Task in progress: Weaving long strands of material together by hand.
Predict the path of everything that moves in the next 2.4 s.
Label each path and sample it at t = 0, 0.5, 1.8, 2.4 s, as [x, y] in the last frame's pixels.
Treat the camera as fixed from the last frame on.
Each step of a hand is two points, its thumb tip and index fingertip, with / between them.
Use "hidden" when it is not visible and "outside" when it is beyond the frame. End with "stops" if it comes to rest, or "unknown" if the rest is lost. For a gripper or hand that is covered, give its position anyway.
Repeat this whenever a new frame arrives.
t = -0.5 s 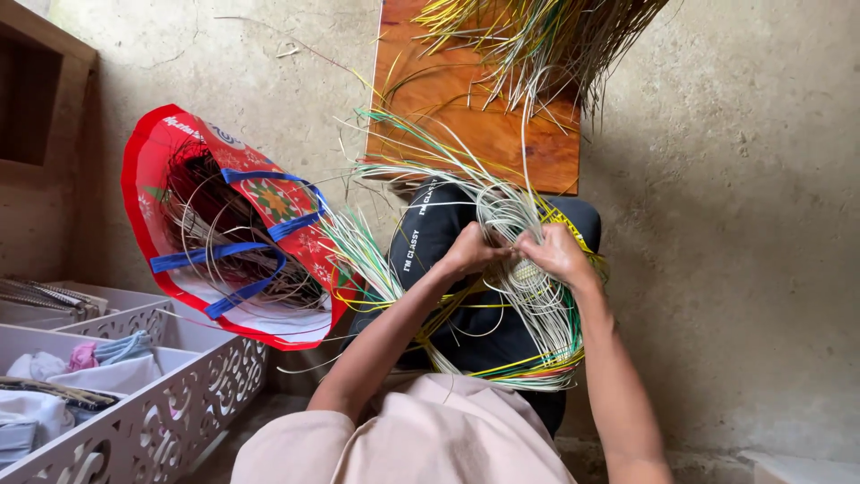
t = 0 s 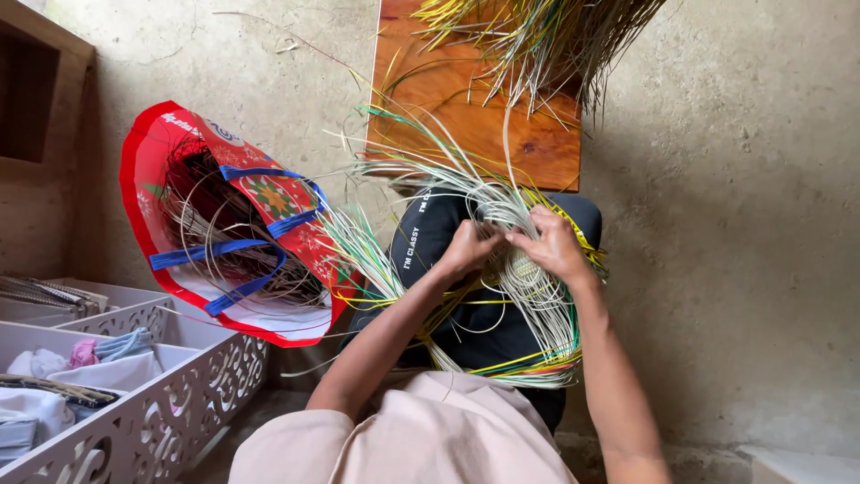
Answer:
right hand: [510, 239]/[521, 241] [523, 240]/[542, 253] [478, 243]/[485, 229] [522, 241]/[539, 247]

